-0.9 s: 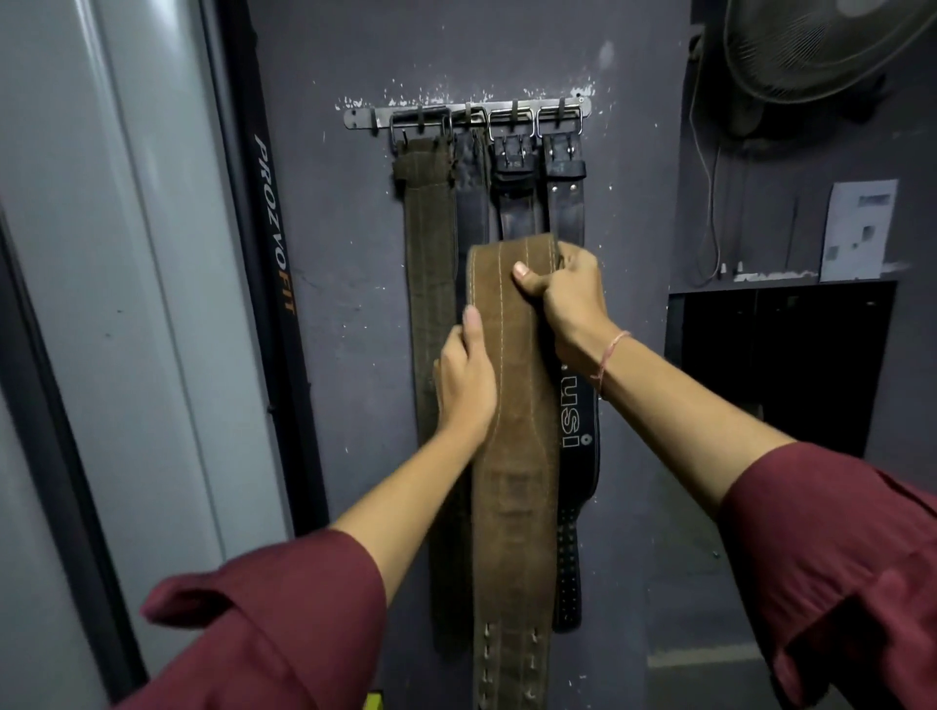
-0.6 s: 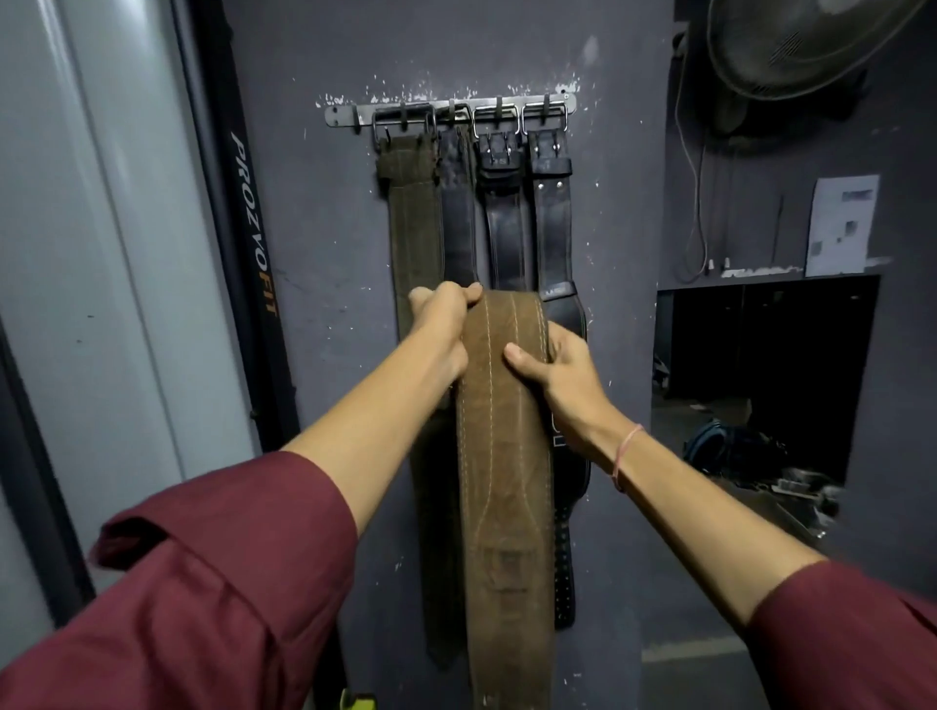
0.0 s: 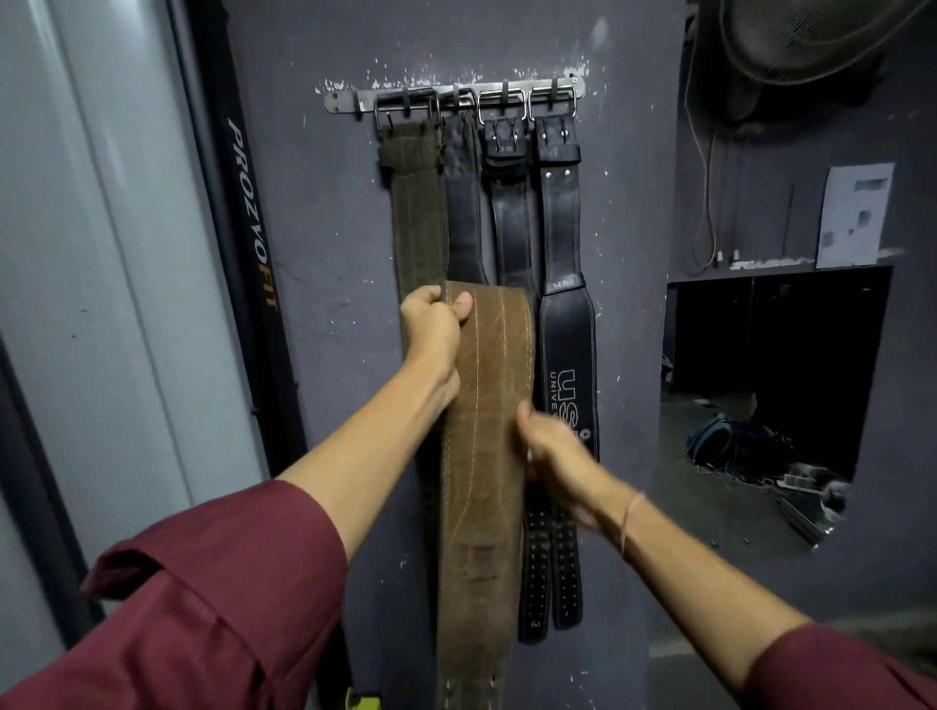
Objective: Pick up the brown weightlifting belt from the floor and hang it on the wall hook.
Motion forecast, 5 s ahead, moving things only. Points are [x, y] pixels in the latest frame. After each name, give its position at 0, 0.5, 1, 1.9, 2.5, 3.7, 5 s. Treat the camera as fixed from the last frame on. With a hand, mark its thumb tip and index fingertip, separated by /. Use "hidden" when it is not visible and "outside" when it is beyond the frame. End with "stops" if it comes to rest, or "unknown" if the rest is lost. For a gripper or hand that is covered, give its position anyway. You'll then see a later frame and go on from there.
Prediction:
brown leather weightlifting belt: [483, 468] [484, 466] [471, 449] [421, 416] [451, 376] [364, 254] [378, 296]
left hand: [469, 304]/[466, 296] [445, 281]/[469, 314] [415, 252]/[432, 265] [421, 268]/[422, 252] [396, 234]/[411, 234] [310, 91]/[321, 122] [336, 176]/[333, 180]
right hand: [510, 408]/[485, 434] [484, 295]/[495, 288] [479, 340]/[481, 269] [478, 254]/[474, 257] [468, 216]/[460, 217] [381, 86]/[379, 98] [398, 171]/[399, 169]

